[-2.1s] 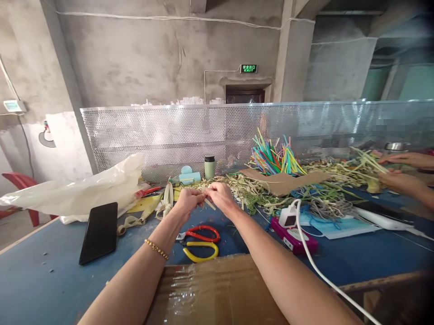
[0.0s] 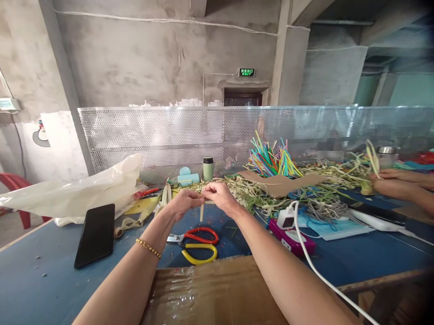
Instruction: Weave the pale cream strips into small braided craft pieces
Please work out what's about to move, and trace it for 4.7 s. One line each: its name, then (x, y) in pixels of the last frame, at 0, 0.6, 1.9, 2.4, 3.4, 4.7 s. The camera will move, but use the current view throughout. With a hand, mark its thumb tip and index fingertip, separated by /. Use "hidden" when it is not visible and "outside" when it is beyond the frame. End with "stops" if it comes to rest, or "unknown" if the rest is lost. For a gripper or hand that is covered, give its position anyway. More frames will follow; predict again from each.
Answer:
pale cream woven strip piece: (203, 200) (204, 198) (204, 196) (203, 191) (202, 191) (199, 192)
left hand: (209, 201)/(205, 204) (209, 199)/(205, 202) (209, 195)/(205, 201) (207, 196)/(206, 199) (205, 192)/(201, 191) (203, 191)/(200, 193)

